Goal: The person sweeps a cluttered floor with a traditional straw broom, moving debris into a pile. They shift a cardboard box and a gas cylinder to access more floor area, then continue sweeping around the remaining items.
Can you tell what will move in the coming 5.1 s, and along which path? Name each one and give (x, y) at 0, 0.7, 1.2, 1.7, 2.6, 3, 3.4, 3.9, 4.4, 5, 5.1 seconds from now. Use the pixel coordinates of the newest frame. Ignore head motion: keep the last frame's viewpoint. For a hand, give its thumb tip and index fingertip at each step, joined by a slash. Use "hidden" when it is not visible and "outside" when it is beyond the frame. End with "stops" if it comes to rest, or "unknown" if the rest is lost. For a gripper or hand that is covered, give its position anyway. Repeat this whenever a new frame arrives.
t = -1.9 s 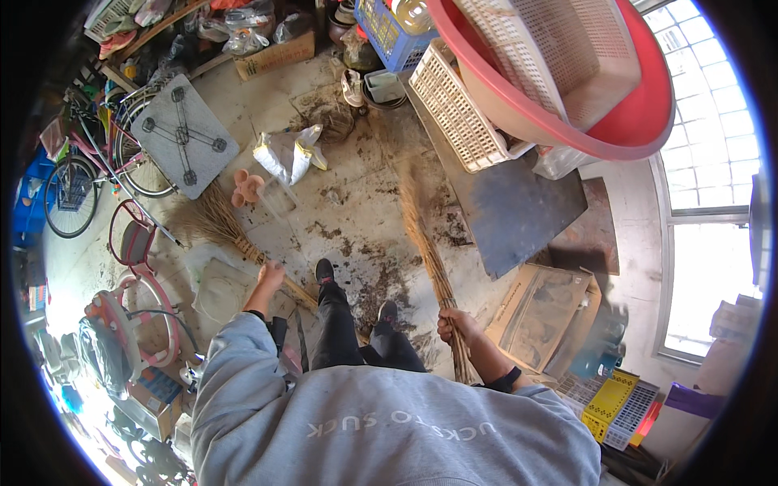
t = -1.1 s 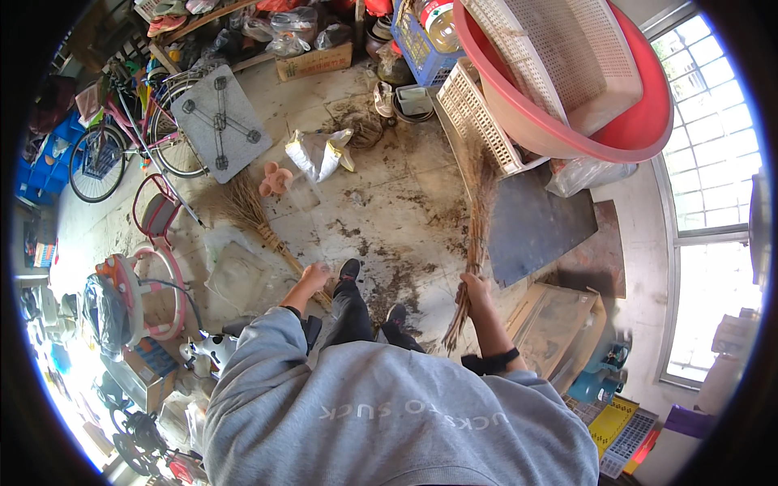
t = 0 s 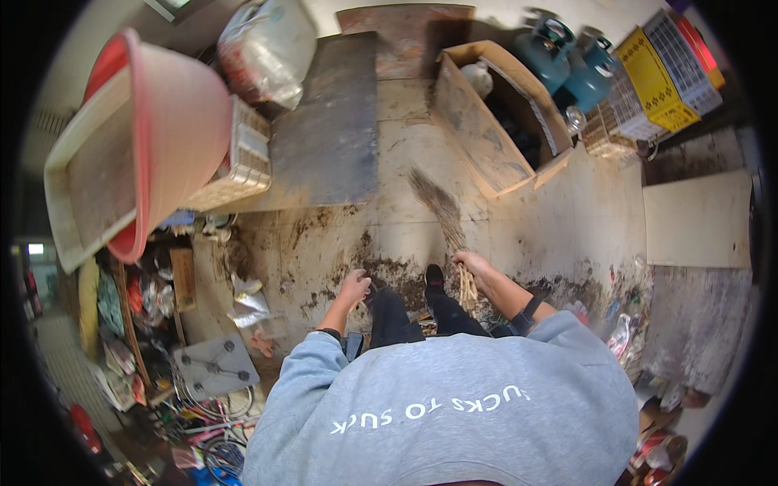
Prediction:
short straw hand broom: (451, 228) (445, 153) (419, 119) (398, 134) (378, 133) (375, 139) (370, 127) (377, 127) (389, 130) (427, 126) (423, 136)
left hand: (368, 280)/(365, 273) (373, 173)/(365, 166) (370, 160)/(340, 141) (374, 161)/(340, 140) (373, 168)/(341, 141) (374, 168)/(342, 142) (375, 165)/(342, 141) stops
right hand: (453, 259)/(454, 264) (445, 178)/(447, 178) (422, 147)/(429, 139) (409, 162)/(412, 152) (398, 164)/(399, 152) (392, 171)/(393, 160) (387, 154)/(386, 144) (398, 155)/(396, 145) (413, 155)/(408, 147) (457, 158)/(455, 147) (454, 163)/(450, 152)

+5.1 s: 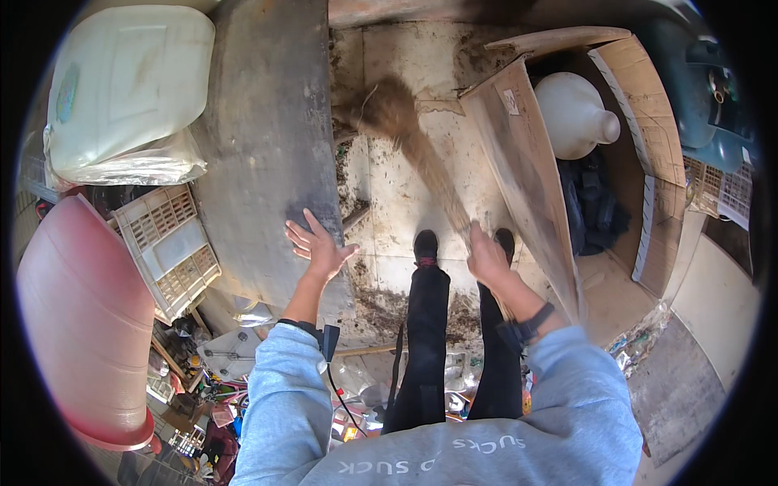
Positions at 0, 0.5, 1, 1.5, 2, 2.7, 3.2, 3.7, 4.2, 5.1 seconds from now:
short straw hand broom: (438, 185) (458, 232) (452, 189) (422, 150) (439, 127) (457, 258) (429, 259) (413, 262) (431, 269) (467, 305)
left hand: (357, 247)/(303, 215) (357, 244)/(304, 211) (356, 244)/(303, 211) (358, 244)/(307, 210) (359, 243)/(307, 210) (356, 242)/(302, 209) (348, 242)/(295, 210) (350, 242)/(295, 210) (351, 241)/(296, 209) (459, 368)/(448, 340)
right hand: (480, 259)/(480, 231) (491, 307)/(496, 277) (493, 265)/(494, 228) (475, 168)/(452, 139) (486, 168)/(469, 143) (477, 342)/(489, 303) (436, 330)/(449, 299) (434, 328)/(443, 296) (461, 323)/(463, 291) (469, 333)/(471, 335)

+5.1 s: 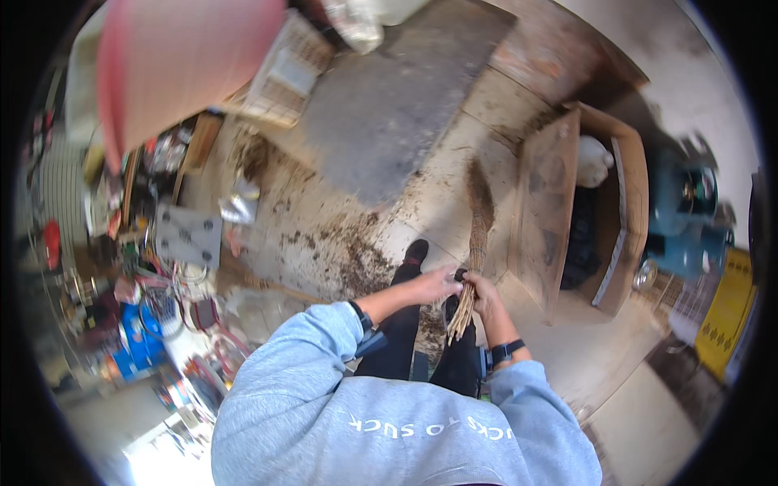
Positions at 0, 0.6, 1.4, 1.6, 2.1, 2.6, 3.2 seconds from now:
short straw hand broom: (477, 249) (402, 287) (250, 219) (241, 210) (272, 184) (303, 186) (295, 189)
left hand: (457, 287)/(453, 265) (321, 329)/(316, 317) (219, 251)/(229, 239) (219, 236)/(235, 226) (256, 236)/(269, 214) (284, 230)/(292, 215) (266, 210)/(266, 201)
right hand: (465, 276)/(466, 279) (416, 292)/(419, 296) (253, 219)/(253, 223) (264, 219)/(265, 222) (289, 209)/(288, 214) (309, 199)/(315, 202) (300, 165)/(301, 167)

